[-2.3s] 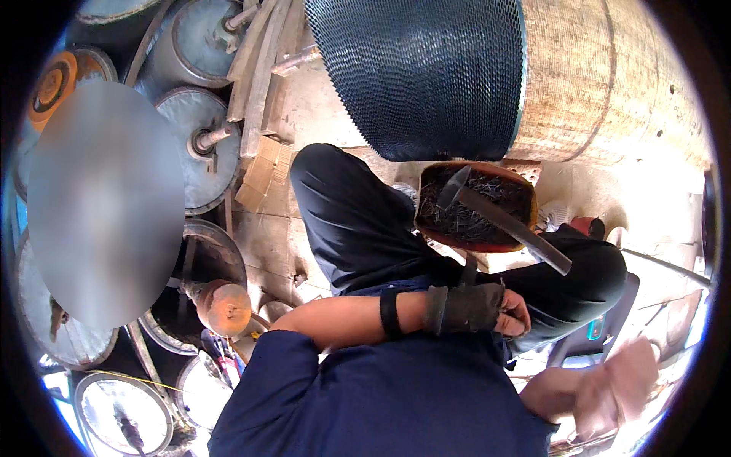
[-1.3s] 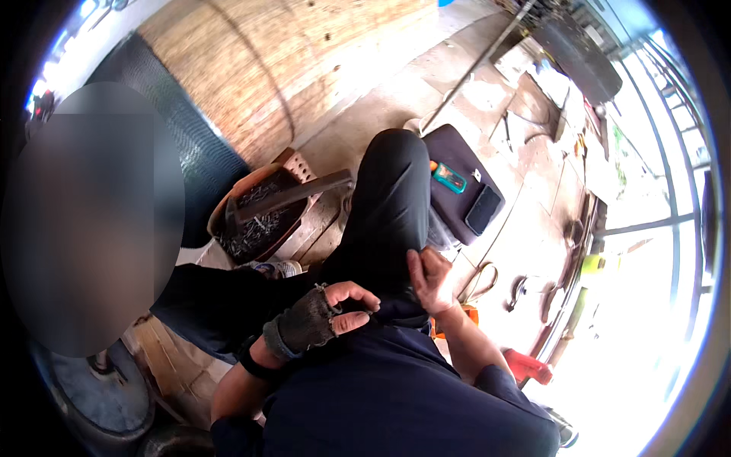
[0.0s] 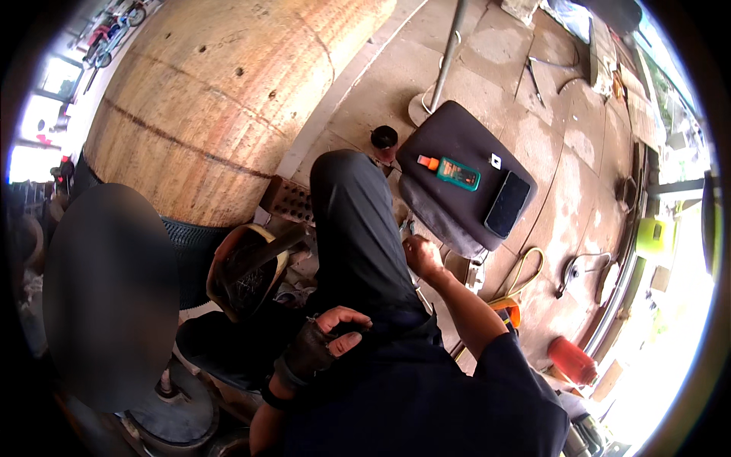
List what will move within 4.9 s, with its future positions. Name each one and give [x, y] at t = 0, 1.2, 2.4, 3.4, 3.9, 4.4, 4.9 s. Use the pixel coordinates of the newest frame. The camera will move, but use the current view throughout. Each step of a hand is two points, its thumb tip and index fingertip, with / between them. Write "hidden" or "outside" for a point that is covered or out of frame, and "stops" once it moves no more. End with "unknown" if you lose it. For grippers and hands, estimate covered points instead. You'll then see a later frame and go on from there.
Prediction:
green spray bottle with orange cap: [455, 173] [352, 357] [373, 244] [346, 222] [341, 229] [344, 225] [344, 216]
left hand: [360, 337]/[367, 323] [276, 382]/[289, 360] [373, 284]/[359, 255] [336, 209]/[350, 220] [333, 215]/[350, 224] [336, 214]/[350, 222] [334, 205]/[345, 214]
right hand: [406, 245]/[407, 245] [347, 347]/[343, 332] [358, 264]/[355, 233] [333, 222]/[335, 217] [334, 228]/[339, 226] [338, 226]/[343, 222] [337, 217]/[340, 215]

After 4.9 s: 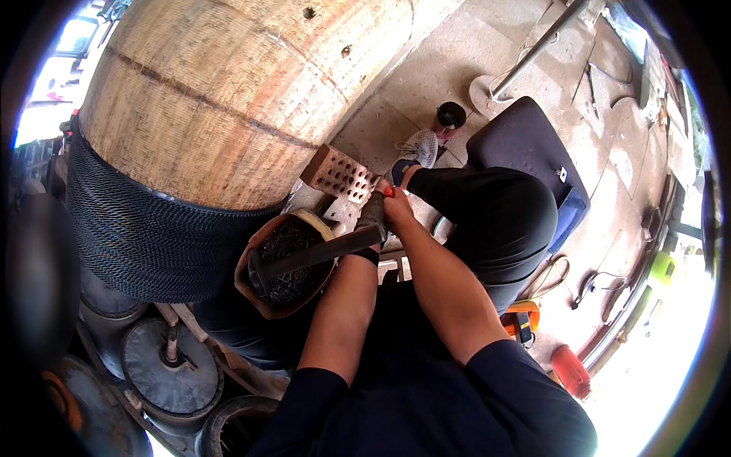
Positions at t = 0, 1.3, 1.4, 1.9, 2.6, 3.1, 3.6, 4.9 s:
green spray bottle with orange cap: [386, 194] [374, 214] [380, 219] [390, 225] [403, 217] [450, 252] [409, 344] [539, 198]
left hand: [376, 182]/[388, 192] [367, 215]/[376, 219] [374, 217]/[381, 221] [392, 233]/[388, 227] [406, 229]/[399, 218] [460, 254]/[444, 229] [319, 299]/[351, 253] [339, 347]/[341, 322]
right hand: [379, 195]/[381, 192] [393, 190]/[392, 189] [400, 180]/[400, 183] [413, 167]/[414, 171] [420, 145]/[423, 144] [439, 260]/[443, 223] [404, 348]/[410, 320] [502, 216]/[504, 201]

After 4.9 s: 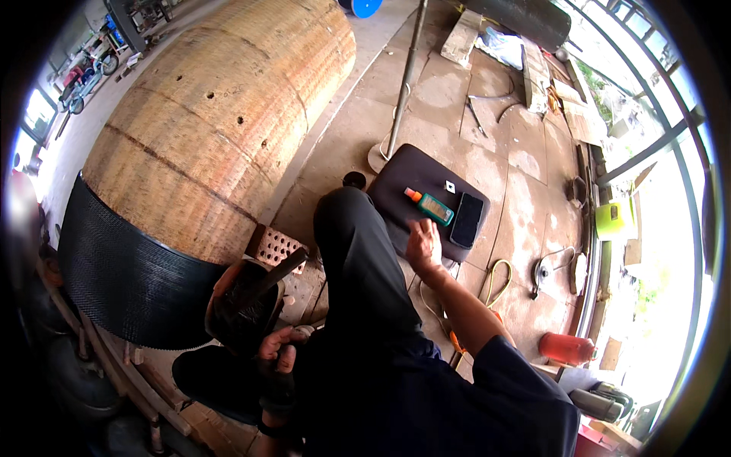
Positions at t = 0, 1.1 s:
left hand: [294, 349]/[291, 330] [279, 405]/[271, 396]
right hand: [412, 238]/[408, 225] [383, 298]/[371, 282]

